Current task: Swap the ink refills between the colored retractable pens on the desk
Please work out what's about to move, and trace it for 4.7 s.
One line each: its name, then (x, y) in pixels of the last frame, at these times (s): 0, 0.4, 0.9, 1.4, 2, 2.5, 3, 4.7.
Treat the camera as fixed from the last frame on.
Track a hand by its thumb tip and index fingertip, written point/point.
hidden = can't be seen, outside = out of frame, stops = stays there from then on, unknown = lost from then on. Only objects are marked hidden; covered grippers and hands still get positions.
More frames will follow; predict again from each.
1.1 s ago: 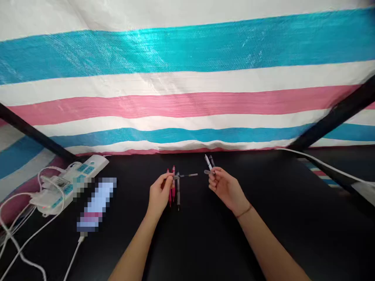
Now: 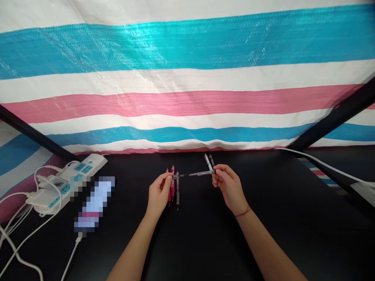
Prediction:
gray retractable pen: (192, 175) (192, 177) (192, 177) (191, 177) (191, 178) (190, 180) (191, 180) (205, 190)
right hand: (216, 169)/(215, 170) (206, 174)/(204, 173) (206, 176)/(204, 173) (205, 177)/(205, 179) (205, 179)/(203, 173) (204, 178)/(206, 187) (206, 179)/(201, 181) (208, 176)/(213, 165)

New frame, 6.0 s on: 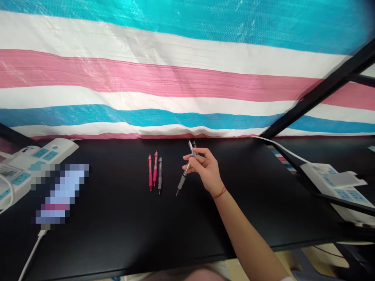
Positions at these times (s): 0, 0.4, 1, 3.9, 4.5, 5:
gray retractable pen: (185, 173) (184, 174) (196, 166) (196, 150) stops
gray retractable pen: (160, 175) (160, 175) (160, 175) (160, 175) (167, 172) (174, 161)
right hand: (190, 158)/(194, 152) (191, 159)/(194, 153) (202, 151)/(205, 144) (167, 169)/(163, 164) (165, 175)/(164, 176) (187, 152)/(185, 163)

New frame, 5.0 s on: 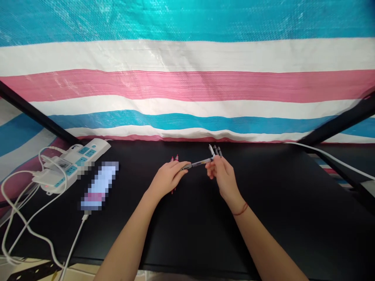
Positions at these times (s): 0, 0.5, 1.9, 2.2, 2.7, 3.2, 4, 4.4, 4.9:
gray retractable pen: (197, 164) (194, 160) (191, 159) (190, 159) (189, 158) (189, 159) (186, 159) (185, 161) (184, 163)
left hand: (187, 170)/(191, 164) (177, 157)/(179, 154) (172, 154)/(174, 155) (170, 154)/(172, 155) (170, 151)/(171, 152) (170, 151)/(171, 152) (167, 151)/(168, 152) stops
right hand: (213, 156)/(209, 167) (212, 155)/(217, 173) (205, 159)/(203, 159) (205, 157)/(204, 167) (203, 160)/(202, 166) (203, 162)/(202, 166) (201, 166)/(200, 171) (200, 167)/(200, 172) (199, 168)/(199, 174)

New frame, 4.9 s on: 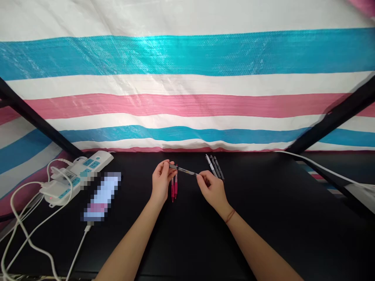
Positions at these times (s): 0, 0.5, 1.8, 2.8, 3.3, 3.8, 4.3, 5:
left hand: (168, 160)/(169, 161) (166, 160)/(168, 161) (168, 159)/(169, 159) (168, 159)/(170, 161) (175, 167)/(176, 173) (175, 169)/(179, 169) (175, 168)/(179, 167) (172, 166)/(176, 172)
right hand: (198, 175)/(199, 181) (197, 178)/(197, 184) (196, 179)/(197, 185) (197, 176)/(197, 182) (205, 168)/(203, 172) (203, 167)/(202, 169) (204, 166)/(204, 169) (209, 165)/(207, 164)

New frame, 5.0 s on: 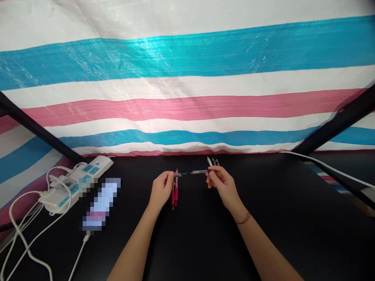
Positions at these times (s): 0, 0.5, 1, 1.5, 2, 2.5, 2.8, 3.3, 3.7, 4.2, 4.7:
right hand: (209, 172)/(208, 170) (216, 174)/(213, 174) (218, 171)/(218, 173) (213, 172)/(213, 172) (206, 175)/(204, 173) (206, 174)/(203, 172) (205, 174)/(203, 176) (203, 177)/(201, 179) (202, 177)/(201, 178) (201, 178)/(200, 179) (202, 177)/(203, 185)

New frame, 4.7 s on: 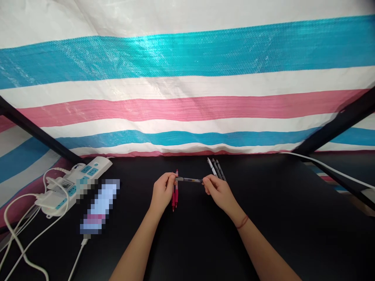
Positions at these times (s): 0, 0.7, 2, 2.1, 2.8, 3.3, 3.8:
gray retractable pen: (190, 180) (189, 178) (204, 180) (206, 183) (205, 191) stops
left hand: (173, 175)/(178, 177) (171, 173)/(176, 177) (192, 187)/(193, 190) (200, 194)/(201, 192) (205, 199)/(207, 197) stops
right hand: (203, 178)/(204, 187) (202, 181)/(200, 178) (214, 173)/(214, 167) (212, 174)/(214, 166) (204, 179)/(206, 171) stops

